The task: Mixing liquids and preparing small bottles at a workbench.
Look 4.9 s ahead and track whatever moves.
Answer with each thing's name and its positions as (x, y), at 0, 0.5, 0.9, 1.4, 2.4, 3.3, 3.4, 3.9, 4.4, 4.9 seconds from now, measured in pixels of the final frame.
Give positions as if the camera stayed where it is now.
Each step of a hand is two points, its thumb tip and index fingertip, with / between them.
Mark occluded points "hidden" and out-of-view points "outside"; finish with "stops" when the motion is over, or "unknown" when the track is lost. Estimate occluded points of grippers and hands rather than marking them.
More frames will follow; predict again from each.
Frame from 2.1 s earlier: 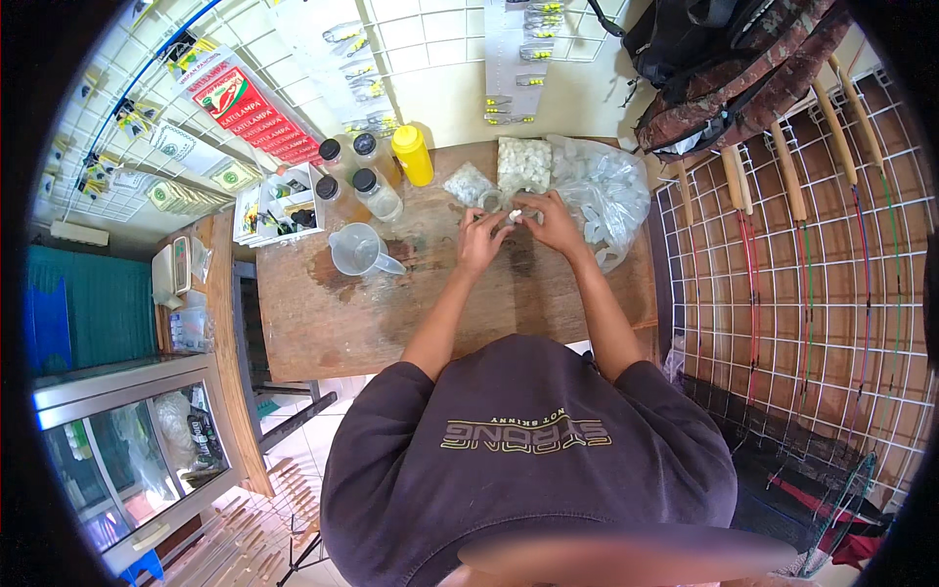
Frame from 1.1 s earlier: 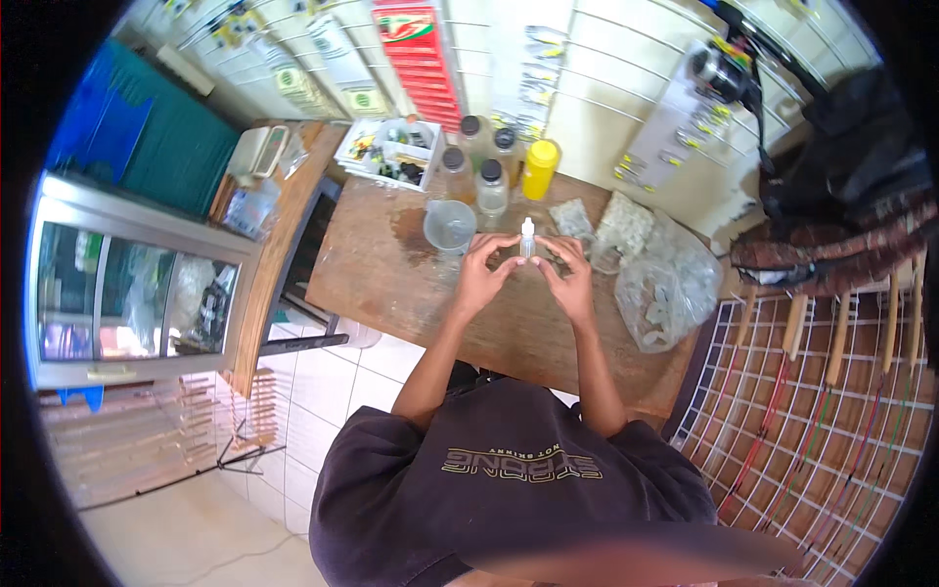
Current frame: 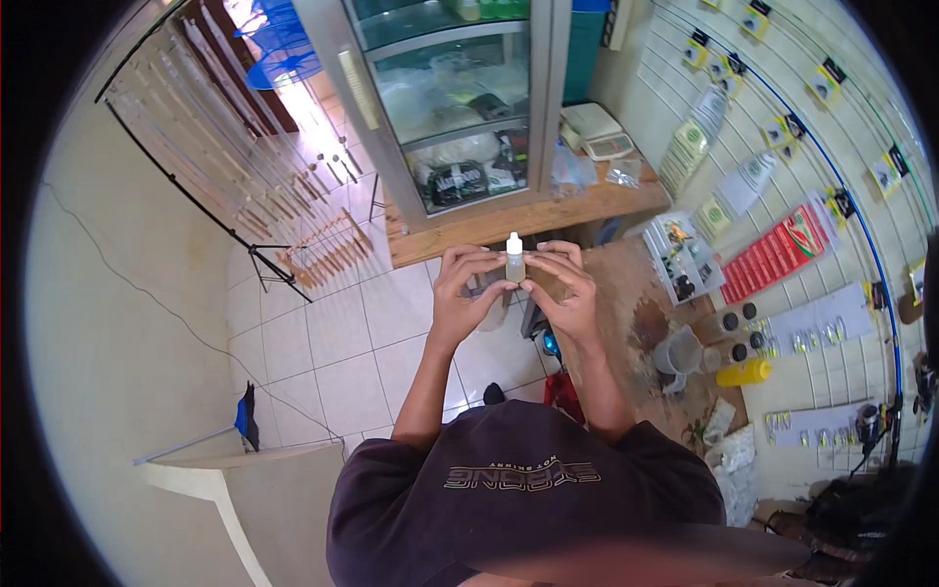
small dropper bottle with white cap: (515, 258) (447, 217) (420, 133) outside outside stops
aluminium-framed glass cabinet door: (458, 91) (458, 91) (458, 91) (458, 91) (458, 91) (458, 91) (458, 91) (458, 91) (461, 55) (461, 66)
left hand: (510, 286)/(501, 263) (451, 248)/(438, 224) (430, 168)/(412, 144) outside outside outside outside (353, 96)/(336, 61) (373, 139)/(370, 107) (389, 183)/(390, 149)
right hand: (524, 286)/(526, 257) (466, 244)/(463, 214) (444, 163)/(439, 129) outside outside outside outside (378, 100)/(382, 89) (380, 128)/(388, 116) (406, 158)/(413, 142)

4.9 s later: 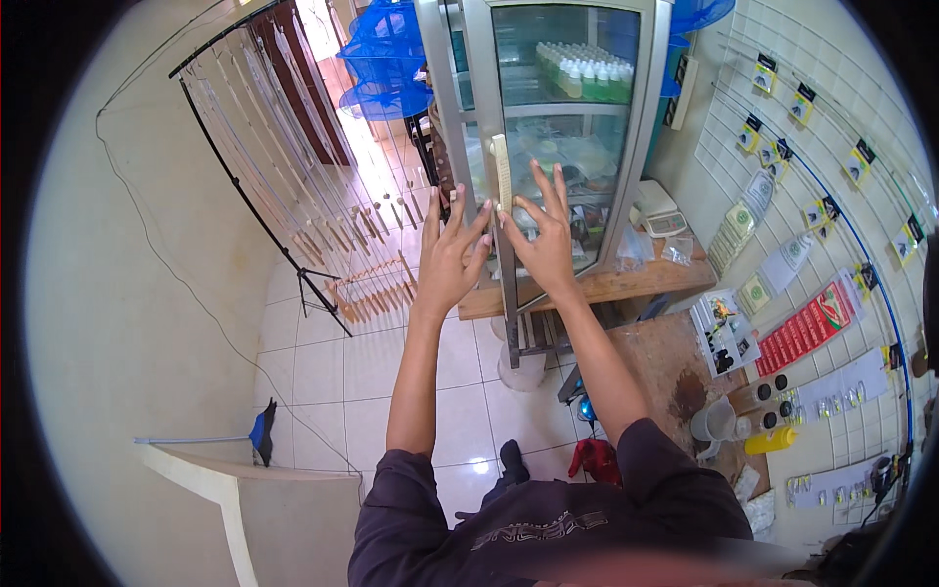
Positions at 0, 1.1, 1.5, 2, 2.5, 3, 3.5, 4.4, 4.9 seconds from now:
small dropper bottle with white cap: outside outside outside outside outside outside outside (544, 81) (545, 84)
aluminium-framed glass cabinet door: (565, 139) (721, 143) stops
left hand: (486, 237)/(491, 205) (549, 337)/(536, 289) (552, 326)/(543, 283) (537, 221)/(527, 177) (494, 5)/outside outside outside (524, 112)/(515, 92) (521, 120)/(507, 99)
right hand: (506, 217)/(513, 203) (590, 325)/(599, 291) (606, 314)/(620, 278) (556, 217)/(567, 173) (524, 7)/outside outside outside (541, 95)/(551, 83) (544, 98)/(553, 87)

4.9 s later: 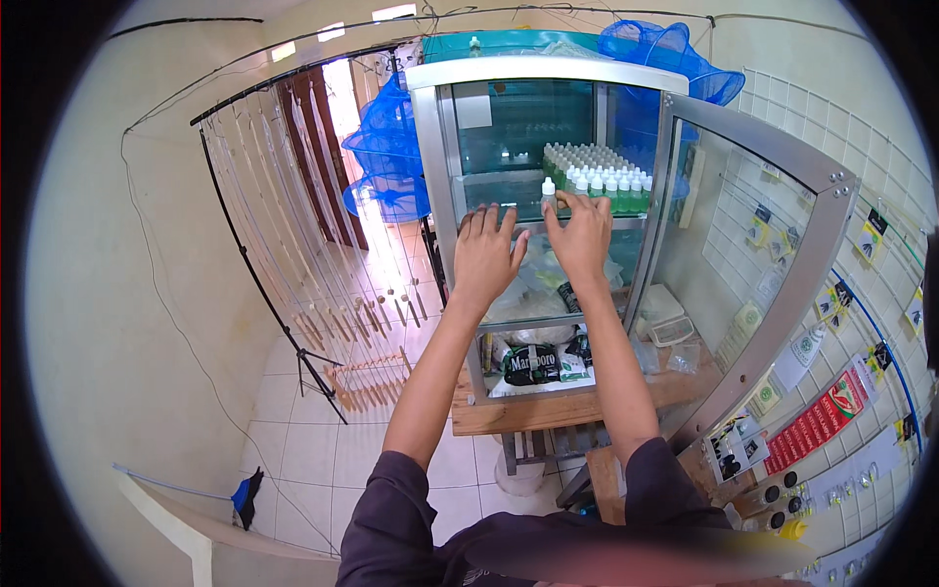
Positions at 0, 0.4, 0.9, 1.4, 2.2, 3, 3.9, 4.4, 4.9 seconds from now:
small dropper bottle with white cap: (549, 197) (551, 193) (544, 184) (538, 174) (534, 163) stops
aluminium-framed glass cabinet door: (734, 261) (734, 261) (734, 261) (734, 261) (734, 261) (734, 261) (734, 261) (734, 261) (700, 322)
left hand: (523, 234)/(510, 209) (521, 237)/(509, 210) (517, 231)/(500, 206) (517, 229)/(501, 209) (519, 241)/(501, 211) (519, 244)/(503, 211) (518, 256)/(506, 219) (534, 378)/(525, 350) (547, 466)/(541, 442)
right hand: (548, 210)/(558, 197) (546, 237)/(539, 217) (535, 219)/(535, 204) (520, 199)/(524, 199) (507, 186)/(520, 183) (508, 184)/(522, 177) (537, 239)/(533, 221) (570, 369)/(571, 338) (648, 458)/(654, 440)

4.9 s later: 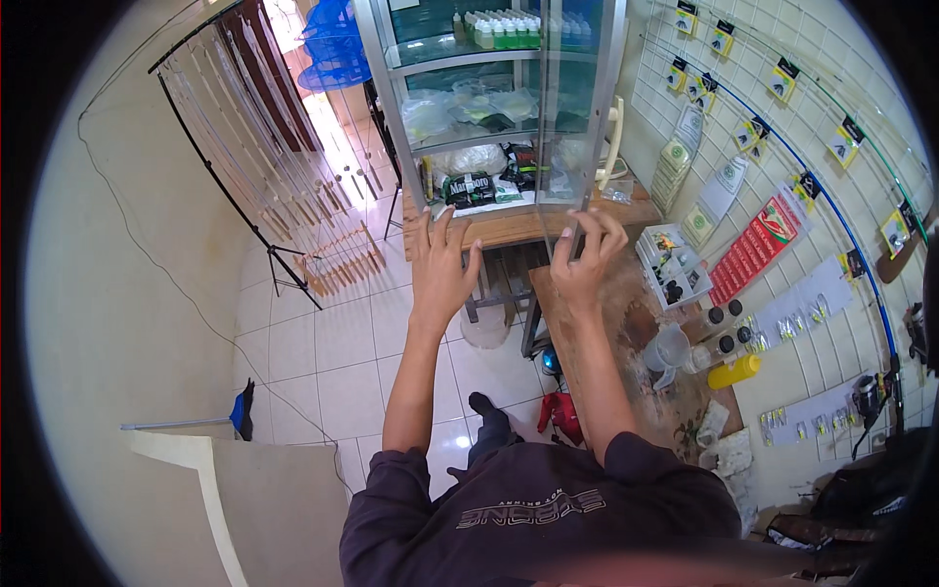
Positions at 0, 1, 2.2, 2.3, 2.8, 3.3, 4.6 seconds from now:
aluminium-framed glass cabinet door: (578, 103) (488, 103) (476, 84) (476, 85) (458, 98) stops
left hand: (474, 244)/(466, 221) (455, 243)/(446, 199) (416, 201)/(421, 166) (417, 201)/(421, 167) (432, 338)/(427, 328) (443, 367)/(442, 367) (588, 361)/(601, 344)
right hand: (564, 234)/(564, 213) (485, 229)/(472, 212) (466, 192)/(456, 161) (467, 192)/(457, 161) (507, 321)/(504, 314) (522, 436)/(527, 438) (602, 402)/(628, 398)

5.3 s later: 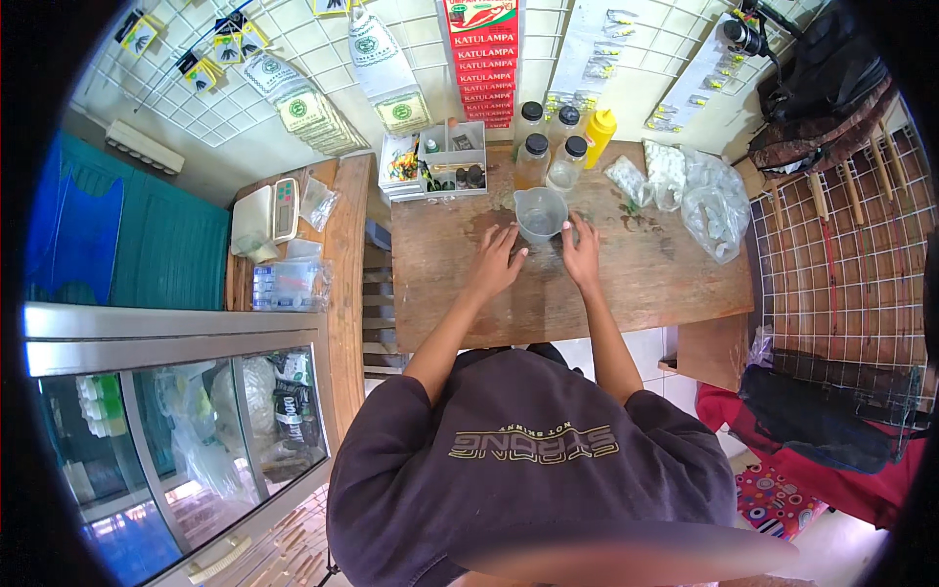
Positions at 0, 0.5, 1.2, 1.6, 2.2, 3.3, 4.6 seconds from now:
clear plastic measuring jug: (540, 214) (496, 207) (495, 204) (495, 204) (495, 204) (502, 205) (503, 209)
clear bottle of amber liquid: (530, 164) (530, 164) (534, 179) (538, 197) (539, 201) (541, 198) (554, 213)
black bottle cap: (536, 144) (536, 144) (543, 162) (546, 176) (548, 175) (564, 224) hidden
left hand: (523, 252)/(514, 226) (487, 226)/(460, 199) (522, 202)/(510, 167) (543, 201)/(532, 171) (541, 201)/(533, 173) (521, 233)/(479, 189) (516, 236)/(478, 195)
right hand: (564, 226)/(571, 213) (534, 204)/(541, 184) (541, 174)/(551, 150) (545, 188)/(550, 166) (549, 189)/(538, 163) (554, 234)/(564, 208) (554, 235)/(545, 191)

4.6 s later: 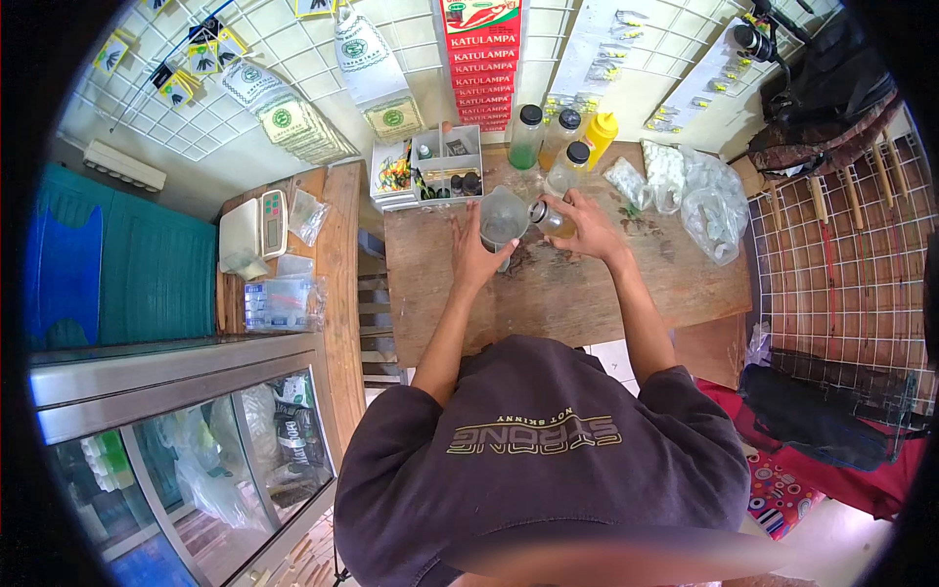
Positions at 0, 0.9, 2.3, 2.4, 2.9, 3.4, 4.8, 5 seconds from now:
clear plastic measuring jug: (502, 219) (500, 218) (492, 220) (491, 220) (476, 222) stops
clear bottle of amber liquid: (553, 220) (538, 220) (541, 203) (541, 205) (541, 205) (541, 204) (538, 208) (531, 191)
black bottle cap: hidden hidden hidden hidden (561, 233) (556, 187) (543, 189) (538, 171)
left hand: (514, 244)/(473, 202) (515, 244)/(475, 201) (504, 244)/(462, 207) (505, 243)/(464, 205) (540, 224)/(516, 184) (546, 216)/(531, 184) (536, 214)/(524, 183) (534, 209)/(522, 178)
right hand: (554, 243)/(544, 197) (546, 244)/(528, 200) (530, 211)/(549, 172) (530, 212)/(551, 174) (555, 243)/(560, 219) (557, 201)/(563, 176) (542, 201)/(543, 172) (537, 186)/(539, 158)

